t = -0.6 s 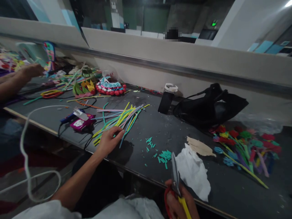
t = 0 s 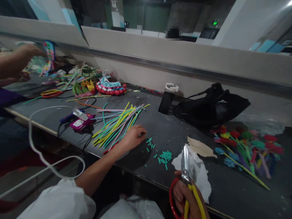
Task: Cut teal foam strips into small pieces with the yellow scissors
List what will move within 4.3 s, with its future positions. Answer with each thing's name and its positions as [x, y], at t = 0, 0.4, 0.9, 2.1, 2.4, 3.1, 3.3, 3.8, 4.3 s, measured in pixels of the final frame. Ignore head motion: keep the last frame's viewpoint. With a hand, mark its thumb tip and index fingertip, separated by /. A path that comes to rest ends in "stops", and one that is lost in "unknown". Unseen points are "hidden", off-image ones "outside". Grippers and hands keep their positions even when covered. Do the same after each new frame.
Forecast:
scissors with yellow and red handles: [186, 181] [186, 181] [186, 182] [196, 177] [196, 179] [196, 177] [196, 178] [188, 169] [183, 163]
left hand: [145, 134]/[147, 136] [147, 141]/[149, 144] [147, 141]/[148, 142] [157, 157]/[156, 154] [154, 154]/[154, 156] [158, 159]/[156, 160] [156, 160]/[157, 161] [164, 162]/[165, 164] [165, 165]/[166, 167]
right hand: [179, 181]/[176, 173] [180, 183]/[177, 172] [180, 183]/[177, 174] [188, 176]/[185, 168] [190, 176]/[187, 169] [190, 176]/[187, 168] [191, 176]/[186, 170] [177, 168]/[180, 158] [172, 162]/[176, 153]

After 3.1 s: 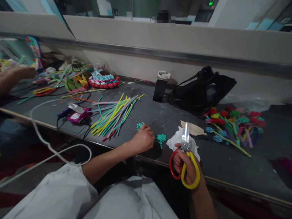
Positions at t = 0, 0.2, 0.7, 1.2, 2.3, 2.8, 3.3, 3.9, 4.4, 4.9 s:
scissors with yellow and red handles: [185, 151] [184, 151] [177, 145] [173, 140] [174, 140] [172, 146] [168, 160] [168, 161] [170, 162] [170, 164]
small teal strip piece: hidden hidden [158, 144] [160, 145] [162, 143] [159, 140] [156, 137] [155, 137] [156, 137] [157, 138]
left hand: [153, 142]/[151, 142] [151, 142]/[151, 144] [157, 142]/[158, 144] [158, 145]/[158, 146] [161, 145]/[161, 146] [160, 140]/[158, 141] [158, 137]/[157, 138] [157, 138]/[155, 139] [157, 138]/[156, 139] [159, 139]/[157, 140]
right hand: [179, 150]/[177, 145] [179, 150]/[177, 147] [167, 145]/[171, 137] [162, 140]/[167, 133] [165, 141]/[170, 132] [164, 147]/[172, 138] [162, 161]/[169, 151] [165, 161]/[167, 152] [165, 161]/[169, 152] [168, 162]/[170, 154]

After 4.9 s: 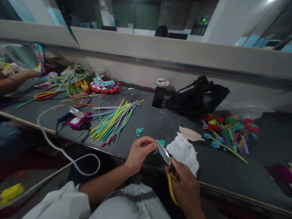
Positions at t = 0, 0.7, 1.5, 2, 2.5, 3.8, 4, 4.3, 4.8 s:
scissors with yellow and red handles: [170, 170] [175, 167] [175, 159] [170, 163] [169, 171] [173, 166] [174, 160] [174, 157] [173, 160]
small teal strip piece: [158, 144] [160, 150] [162, 153] [159, 150] [155, 147] [158, 152] [160, 155] [159, 157] [161, 154]
left hand: [159, 145]/[157, 145] [160, 149]/[158, 148] [162, 154]/[161, 154] [160, 151]/[158, 151] [158, 148]/[155, 149] [159, 153]/[157, 153] [161, 157]/[159, 157] [160, 158]/[159, 158] [162, 156]/[160, 156]
right hand: [168, 168]/[170, 159] [165, 164]/[166, 156] [165, 154]/[171, 146] [165, 159]/[168, 151] [166, 170]/[168, 161] [164, 165]/[166, 159] [164, 159]/[165, 149] [163, 157]/[166, 146] [166, 155]/[170, 148]

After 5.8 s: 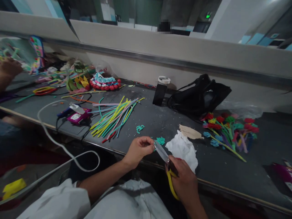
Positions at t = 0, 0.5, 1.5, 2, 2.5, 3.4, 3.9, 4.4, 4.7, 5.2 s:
scissors with yellow and red handles: [168, 166] [168, 167] [173, 166] [176, 156] [172, 161] [166, 161] [167, 168] [168, 168] [167, 168] [172, 159]
small teal strip piece: [154, 146] [154, 146] [156, 149] [160, 153] [160, 152] [155, 146] [152, 144] [153, 145] [154, 145] [158, 152]
left hand: [157, 147]/[154, 147] [156, 147]/[153, 147] [158, 151]/[155, 150] [161, 155]/[159, 154] [161, 154]/[159, 153] [156, 148]/[154, 148] [154, 147]/[152, 146] [154, 147]/[152, 146] [154, 147]/[151, 145] [159, 153]/[156, 153]
right hand: [172, 166]/[168, 158] [172, 167]/[167, 159] [165, 163]/[165, 158] [162, 155]/[167, 145] [165, 156]/[169, 149] [160, 159]/[164, 151] [163, 167]/[165, 158] [166, 167]/[167, 159] [166, 167]/[165, 159] [160, 159]/[165, 148]

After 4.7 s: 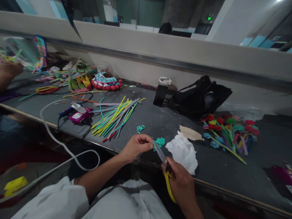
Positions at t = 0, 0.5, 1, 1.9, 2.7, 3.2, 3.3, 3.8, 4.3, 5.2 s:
scissors with yellow and red handles: [167, 168] [172, 160] [174, 157] [173, 156] [166, 166] [167, 168] [169, 170] [179, 169] stops
small teal strip piece: [154, 145] [158, 152] [160, 153] [160, 152] [153, 145] [153, 144] [152, 144] [141, 129] hidden hidden
left hand: [154, 147]/[151, 145] [159, 153]/[156, 153] [161, 154]/[158, 154] [161, 153]/[158, 153] [154, 147]/[152, 147] [154, 146]/[151, 146] [154, 145]/[151, 145] [140, 131]/[140, 132] [151, 141]/[151, 140] [154, 150]/[154, 152]
right hand: [166, 167]/[165, 159] [160, 159]/[165, 149] [162, 154]/[167, 147] [162, 154]/[164, 147] [167, 166]/[167, 158] [167, 167]/[168, 159] [167, 167]/[169, 159] [172, 166]/[175, 161] stops

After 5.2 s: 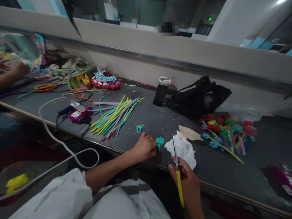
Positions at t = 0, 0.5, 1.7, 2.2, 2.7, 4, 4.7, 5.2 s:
scissors with yellow and red handles: [177, 167] [167, 156] [167, 163] [167, 167] [167, 168] [169, 163] [168, 149] [166, 154]
small teal strip piece: hidden [159, 147] [155, 144] [154, 142] [155, 142] [153, 142] [154, 148] [158, 146]
left hand: [153, 150]/[153, 151] [161, 145]/[158, 147] [156, 144]/[155, 144] [155, 142]/[154, 142] [155, 142]/[153, 143] [154, 142]/[152, 142] [154, 148]/[154, 148] [158, 147]/[158, 147]
right hand: [170, 166]/[173, 159] [158, 154]/[163, 145] [161, 161]/[166, 152] [163, 165]/[166, 158] [166, 166]/[167, 158] [161, 162]/[162, 156] [157, 148]/[161, 137] [162, 149]/[166, 142]

